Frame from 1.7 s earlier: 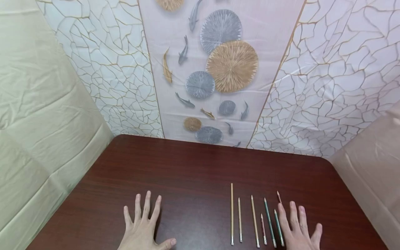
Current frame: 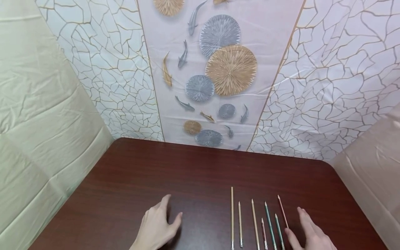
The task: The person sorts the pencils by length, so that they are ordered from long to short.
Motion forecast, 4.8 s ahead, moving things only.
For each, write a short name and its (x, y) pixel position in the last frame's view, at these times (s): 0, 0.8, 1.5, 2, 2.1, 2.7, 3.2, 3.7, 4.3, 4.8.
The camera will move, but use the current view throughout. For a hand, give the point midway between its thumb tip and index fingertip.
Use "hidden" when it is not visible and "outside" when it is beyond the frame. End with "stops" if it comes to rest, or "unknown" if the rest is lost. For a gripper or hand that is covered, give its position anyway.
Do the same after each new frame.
long unsharpened wooden pencil: (233, 217) (233, 217) (233, 217) (233, 217) (233, 217) (233, 217) (233, 217) (231, 216) (222, 211) (198, 207)
long dark red pencil: (286, 222) (286, 222) (286, 222) (286, 222) (286, 222) (286, 222) (298, 226) (290, 226) (278, 221) (238, 225)
left hand: (181, 203) (216, 210) (229, 210) (235, 211) (235, 211) (238, 212) (237, 214) (234, 215) (225, 210) (202, 205)
right hand: (295, 216) (301, 219) (300, 220) (298, 222) (297, 222) (294, 222) (291, 221) (288, 223) (287, 219) (263, 214)

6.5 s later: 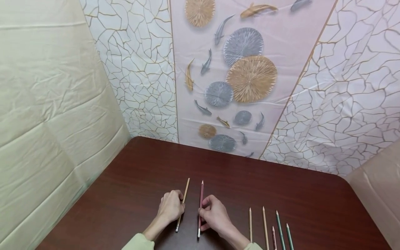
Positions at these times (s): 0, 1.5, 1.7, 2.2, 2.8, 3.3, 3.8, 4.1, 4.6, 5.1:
long unsharpened wooden pencil: (183, 203) (183, 205) (183, 205) (183, 205) (184, 205) (185, 205) (186, 206) (187, 205) (188, 206) (202, 201)
long dark red pencil: (201, 208) (190, 208) (190, 209) (190, 207) (191, 208) (191, 208) (192, 208) (193, 208) (194, 209) (204, 195)
right hand: (204, 207) (194, 207) stops

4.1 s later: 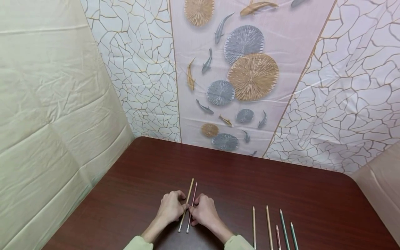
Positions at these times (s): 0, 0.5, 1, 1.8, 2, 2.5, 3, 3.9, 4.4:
long unsharpened wooden pencil: (187, 204) (187, 204) (198, 202) stops
left hand: (192, 200) (192, 200) (188, 196) (200, 196) (203, 198) (210, 201) (218, 206) (240, 211) (249, 214)
right hand: (195, 206) (196, 206) (197, 205) (199, 205) (202, 205) (210, 207) (222, 207) (249, 209) (263, 211)

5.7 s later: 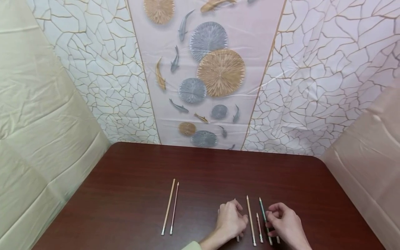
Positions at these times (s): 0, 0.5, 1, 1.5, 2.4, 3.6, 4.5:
left hand: (247, 212) (251, 214) (254, 215) stops

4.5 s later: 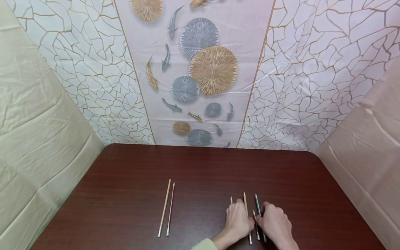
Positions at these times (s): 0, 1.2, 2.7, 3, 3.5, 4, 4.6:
sharpened wooden pencil: (248, 217) (243, 212) (220, 208) (214, 208) (206, 208) (199, 207) (191, 206)
long green pencil: (261, 217) (258, 211) (241, 210) (238, 209) (231, 209) (227, 210) (221, 210)
left hand: (251, 213) (247, 206) (224, 203) (218, 202) (210, 202) (204, 202) (196, 201)
right hand: (262, 213) (260, 208) (246, 207) (242, 206) (236, 206) (231, 207) (225, 208)

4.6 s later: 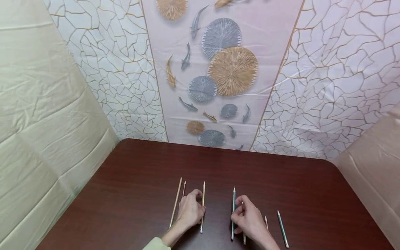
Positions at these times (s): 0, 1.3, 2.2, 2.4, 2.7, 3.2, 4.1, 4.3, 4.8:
sharpened wooden pencil: (202, 206) (192, 207) (188, 209) stops
long green pencil: (233, 213) (210, 209) (198, 210) (197, 210) (196, 212) (192, 213) stops
left hand: (207, 202) (197, 201) (193, 205) (193, 206) stops
right hand: (237, 211) (215, 206) (204, 207) (203, 208) (201, 209) stops

